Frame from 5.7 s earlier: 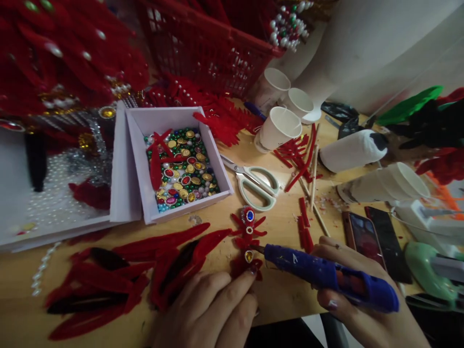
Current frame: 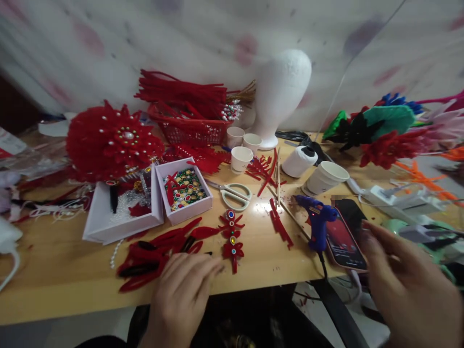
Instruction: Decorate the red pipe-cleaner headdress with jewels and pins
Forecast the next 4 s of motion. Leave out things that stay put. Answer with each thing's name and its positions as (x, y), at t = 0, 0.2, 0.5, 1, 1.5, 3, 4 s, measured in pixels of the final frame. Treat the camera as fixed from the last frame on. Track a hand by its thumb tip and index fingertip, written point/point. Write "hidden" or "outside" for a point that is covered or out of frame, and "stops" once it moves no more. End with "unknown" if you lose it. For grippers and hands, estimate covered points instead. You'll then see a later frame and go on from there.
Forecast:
red jeweled pipe-cleaner ornament: (232, 237) (232, 237) (232, 237) (234, 238) (239, 238) (236, 266) (237, 270)
left hand: (211, 263)/(221, 263) (206, 237)/(216, 232) (217, 234)/(222, 232) (221, 232)/(225, 235) (229, 260)/(230, 253) (231, 265)/(228, 267) (232, 263)/(233, 262)

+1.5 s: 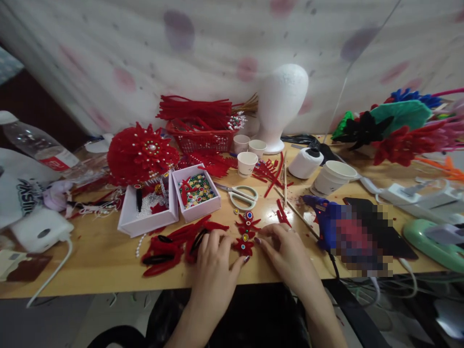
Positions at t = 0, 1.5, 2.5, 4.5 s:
red jeweled pipe-cleaner ornament: (246, 235) (241, 254) (241, 259) (131, 116)
left hand: (237, 255)/(237, 247) (236, 253)/(233, 255) (237, 251)/(238, 251) (111, 100)/(114, 106)
right hand: (261, 236)/(261, 237) (252, 256)/(248, 265) (251, 259)/(248, 269) unknown

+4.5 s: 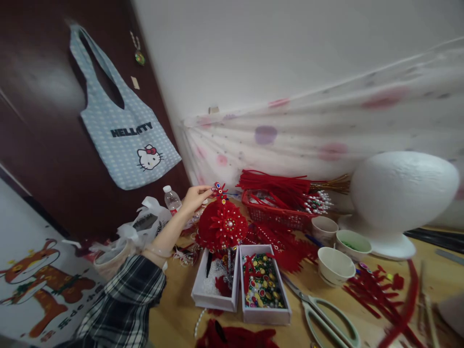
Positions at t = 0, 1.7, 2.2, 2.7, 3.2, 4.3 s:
red jeweled pipe-cleaner ornament: (221, 195) (218, 194) (199, 185) (209, 270) (216, 293) (284, 336)
white-handled scissors: (319, 314) (319, 314) (319, 314) (319, 314) (316, 316) outside
left hand: (214, 187)/(213, 189) (218, 192)/(218, 191) (200, 186)/(195, 181) (209, 270)/(203, 241) (220, 298)/(216, 281) (297, 337)/(288, 320)

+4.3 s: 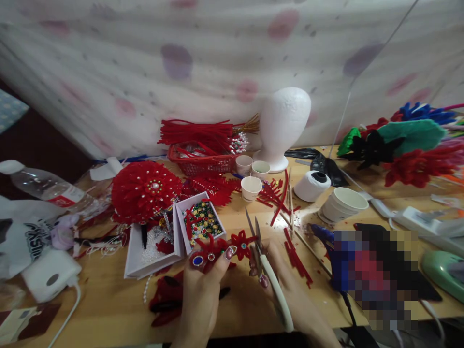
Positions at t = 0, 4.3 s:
red jeweled pipe-cleaner ornament: (221, 252) (79, 176)
red pipe-cleaner headdress: (146, 192) (139, 169)
left hand: (230, 247)/(224, 240) (72, 177)/(74, 174)
right hand: (251, 274)/(257, 265) (161, 155)/(160, 160)

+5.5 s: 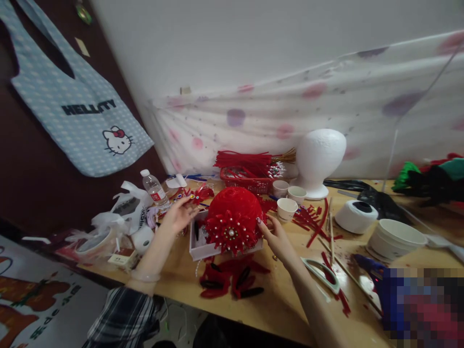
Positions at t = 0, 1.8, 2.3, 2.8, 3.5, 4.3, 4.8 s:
red jeweled pipe-cleaner ornament: (199, 197) hidden (229, 198) (228, 194) (227, 195) (227, 197) (228, 198)

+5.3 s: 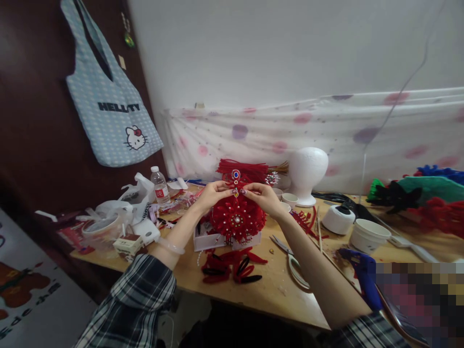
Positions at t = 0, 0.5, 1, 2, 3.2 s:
left hand: (235, 190)/(235, 188) (238, 192)/(235, 189) (238, 195)/(234, 190) (231, 200)/(229, 195) (230, 200)/(226, 196)
right hand: (240, 190)/(241, 193) (240, 193)/(242, 196) (242, 200)/(241, 201) (265, 188)/(263, 191) (274, 195)/(272, 183)

